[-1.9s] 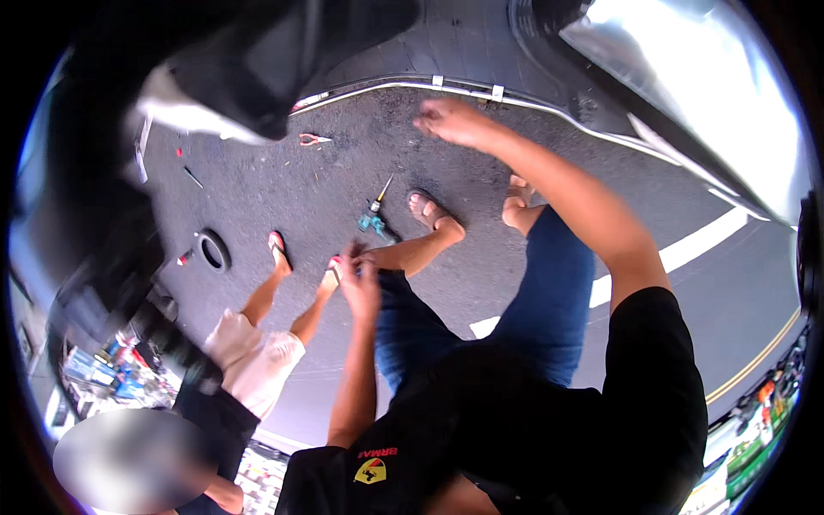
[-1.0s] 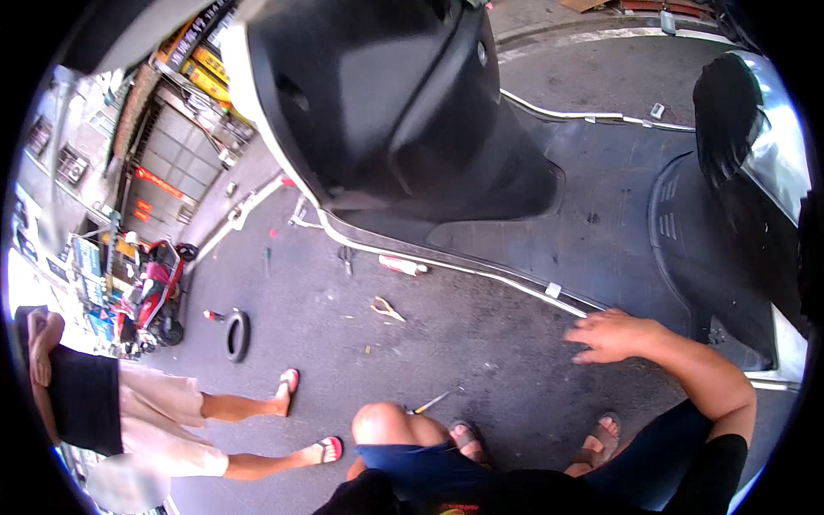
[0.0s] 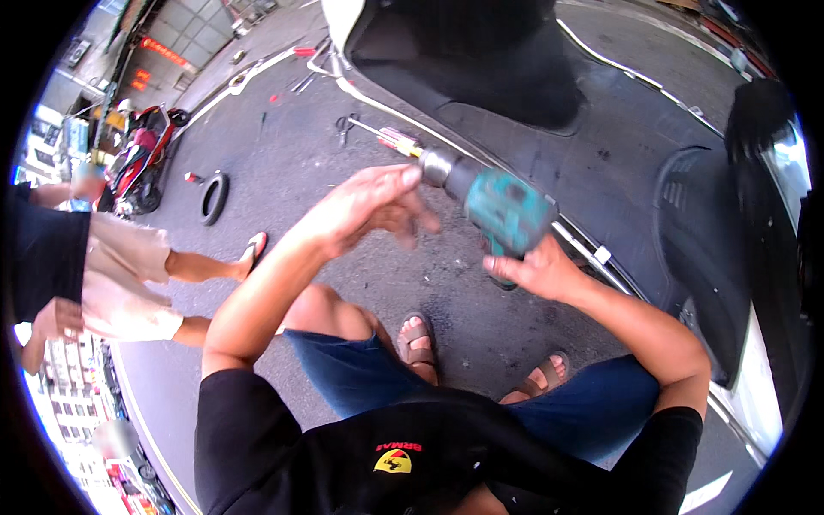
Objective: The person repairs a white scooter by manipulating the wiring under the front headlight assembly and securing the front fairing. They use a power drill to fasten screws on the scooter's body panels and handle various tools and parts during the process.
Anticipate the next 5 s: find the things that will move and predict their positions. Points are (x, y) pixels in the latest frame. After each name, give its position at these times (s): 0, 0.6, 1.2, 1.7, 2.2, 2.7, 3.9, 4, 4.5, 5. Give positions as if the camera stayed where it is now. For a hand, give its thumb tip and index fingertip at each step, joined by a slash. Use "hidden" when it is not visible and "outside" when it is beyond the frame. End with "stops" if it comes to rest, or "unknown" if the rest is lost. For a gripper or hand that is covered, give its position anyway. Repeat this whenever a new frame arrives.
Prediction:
teal cordless drill with long bit: (500, 210) (517, 216) (551, 272) (555, 296) (533, 220) (479, 137) (555, 152) (575, 143) (536, 129) (515, 143)
small metal screw: hidden hidden hidden hidden hidden (220, 50) outside outside outside outside
left hand: (417, 166)/(432, 191) (478, 238)/(478, 207) (346, 181)/(347, 184) (429, 242)/(430, 238) (332, 167)/(336, 166) (207, 62)/(219, 45) unknown
right hand: (488, 271)/(481, 226) (522, 258)/(523, 238) (558, 296)/(562, 261) (557, 318)/(558, 280) (522, 247)/(521, 232) (457, 183)/(434, 146) (552, 201)/(514, 138) (576, 178)/(546, 125) (528, 156)/(508, 119) (493, 172)/(493, 119)

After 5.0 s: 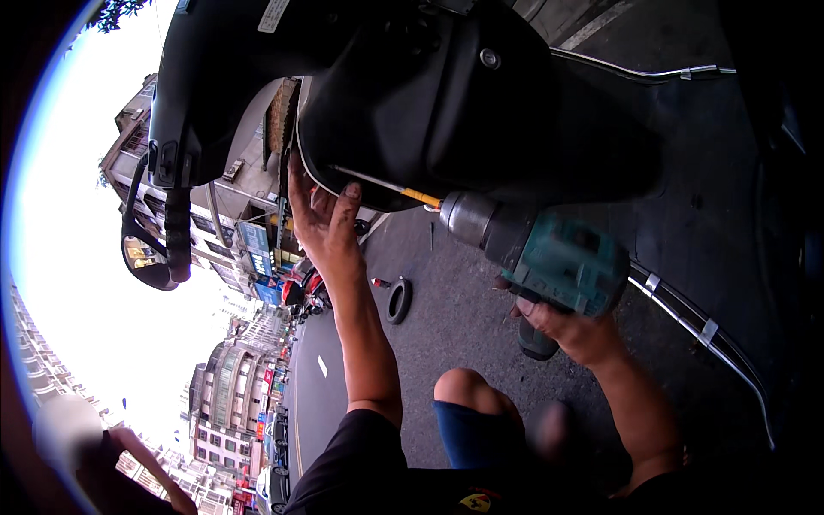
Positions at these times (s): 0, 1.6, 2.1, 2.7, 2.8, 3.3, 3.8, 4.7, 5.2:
teal cordless drill with long bit: (556, 263) (642, 248) (599, 293) (589, 300) (566, 298) (559, 270) (587, 271) (599, 263) (600, 259)
small metal screw: hidden hidden hidden hidden hidden (375, 238) (380, 232) (399, 224) (405, 198)
left hand: (357, 184)/(298, 155) (413, 219)/(405, 200) (584, 353)/(583, 345) (509, 299)/(516, 294) (460, 283)/(464, 277) (368, 244)/(373, 231) (368, 239)/(378, 222) (390, 230)/(398, 218) (348, 223)/(371, 205)
right hand: (522, 307)/(525, 251) (641, 251)/(618, 212) (588, 329)/(597, 305) (579, 331)/(585, 302) (554, 332)/(557, 302) (544, 311)/(534, 280) (569, 315)/(564, 275) (585, 308)/(577, 272) (580, 299)/(568, 270)

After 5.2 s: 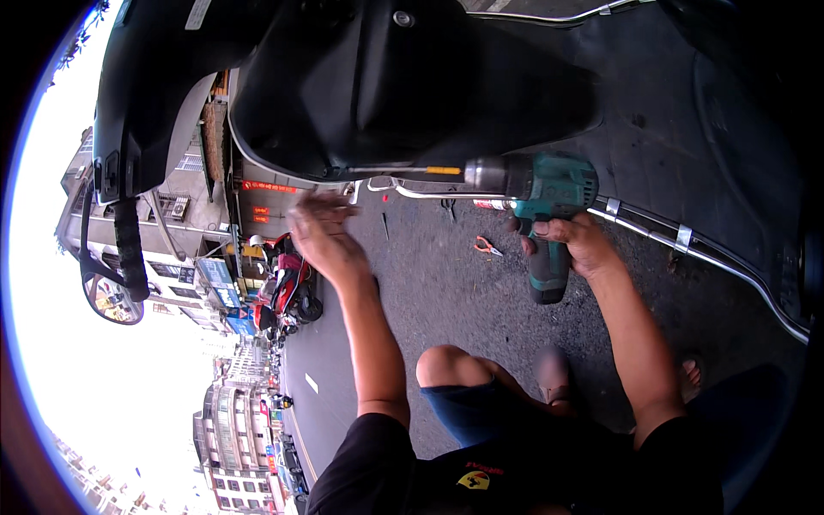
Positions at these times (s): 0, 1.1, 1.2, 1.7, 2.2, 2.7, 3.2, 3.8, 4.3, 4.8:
teal cordless drill with long bit: (551, 187) (528, 211) (527, 211) (522, 208) (562, 193) (596, 243) (604, 277) (518, 244) (493, 235) (385, 296)
small metal screw: hidden hidden hidden hidden hidden hidden hidden (447, 241) (407, 209) (321, 210)
left hand: (292, 210)/(312, 189) (246, 155)/(229, 119) (246, 156)/(230, 121) (245, 156)/(230, 119) (326, 190)/(303, 173) (564, 302)/(564, 290) (562, 301)/(560, 295) (443, 243)/(447, 239) (403, 216)/(405, 205) (413, 305)/(404, 282)
right hand: (541, 228)/(522, 207) (511, 252)/(501, 228) (510, 253)/(500, 226) (506, 249)/(496, 224) (550, 210)/(535, 193) (601, 271)/(604, 258) (610, 299)/(614, 286) (514, 268)/(513, 244) (485, 262)/(494, 239) (404, 311)/(369, 279)

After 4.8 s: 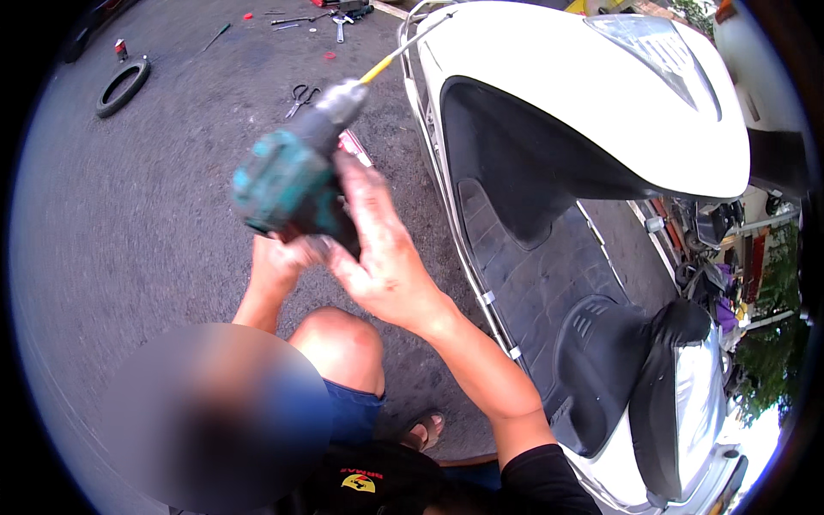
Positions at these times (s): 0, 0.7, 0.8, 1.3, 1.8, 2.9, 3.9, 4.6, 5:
teal cordless drill with long bit: (294, 180) (320, 171) (322, 173) (328, 182) (326, 176) (334, 176) (232, 270) (222, 282) (223, 275)
small metal screw: (453, 14) (474, 89) (474, 90) (473, 90) (474, 89) (475, 97) hidden hidden hidden
left hand: (328, 241)/(308, 177) (347, 195)/(345, 179) (350, 198)/(346, 180) (356, 208)/(351, 188) (357, 200)/(353, 180) (364, 200)/(360, 177) (246, 276)/(246, 270) (232, 282)/(238, 284) (234, 276)/(238, 276)
right hand: (326, 246)/(348, 152) (360, 228)/(360, 185) (360, 227)/(360, 186) (367, 234)/(367, 193) (386, 244)/(386, 206) (412, 267)/(413, 237) (363, 263)/(363, 265) (332, 205)/(332, 202) (356, 251)/(354, 252)

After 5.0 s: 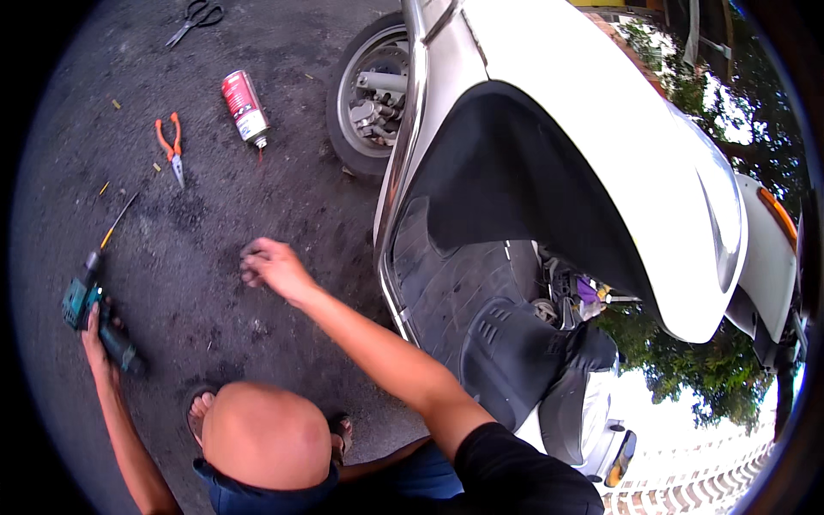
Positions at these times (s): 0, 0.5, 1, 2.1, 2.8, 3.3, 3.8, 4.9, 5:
teal cordless drill with long bit: (84, 304) (200, 281) (228, 306) (244, 228) (248, 219) (256, 212) (259, 221) (483, 379) (510, 404)
small metal screw: hidden (461, 191) (496, 200) (523, 117) (519, 115) (551, 138) (552, 137) hidden hidden
left hand: (97, 304)/(101, 298) (237, 329)/(229, 270) (272, 345)/(263, 297) (308, 284)/(297, 232) (314, 284)/(300, 243) (317, 276)/(302, 232) (323, 281)/(308, 235) (479, 428)/(505, 332) (503, 480)/(529, 378)
right hand: (246, 256)/(243, 256) (480, 198)/(472, 192) (515, 197)/(501, 197) (518, 122)/(514, 111) (517, 124)/(512, 110) (509, 136)/(504, 122) (498, 153)/(490, 136) (524, 291)/(511, 285) (583, 328)/(569, 320)

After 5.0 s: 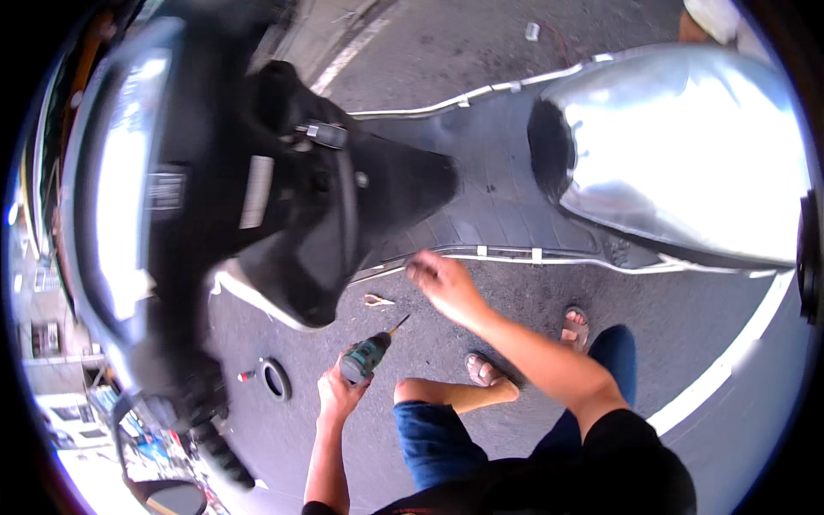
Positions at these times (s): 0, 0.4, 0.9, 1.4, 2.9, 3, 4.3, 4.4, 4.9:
teal cordless drill with long bit: (363, 359) (369, 491) (391, 503) (310, 484) (281, 33) (287, 23) (544, 7) (553, 13) (601, 36)
left hand: (369, 377)/(354, 356) (379, 501)/(366, 501) (393, 506)/(391, 503) (315, 474)/(316, 474) (276, 42)/(280, 39) (282, 32)/(286, 29) outside/(532, 8) outside/(540, 13) (576, 20)/(591, 49)
right hand: (411, 272)/(412, 269) (205, 300)/(220, 292) (277, 16)/(295, 21) outside outside/(256, 41) (183, 19)/(220, 76) (547, 62)/(553, 71) (589, 72)/(599, 81) (609, 81)/(620, 89)

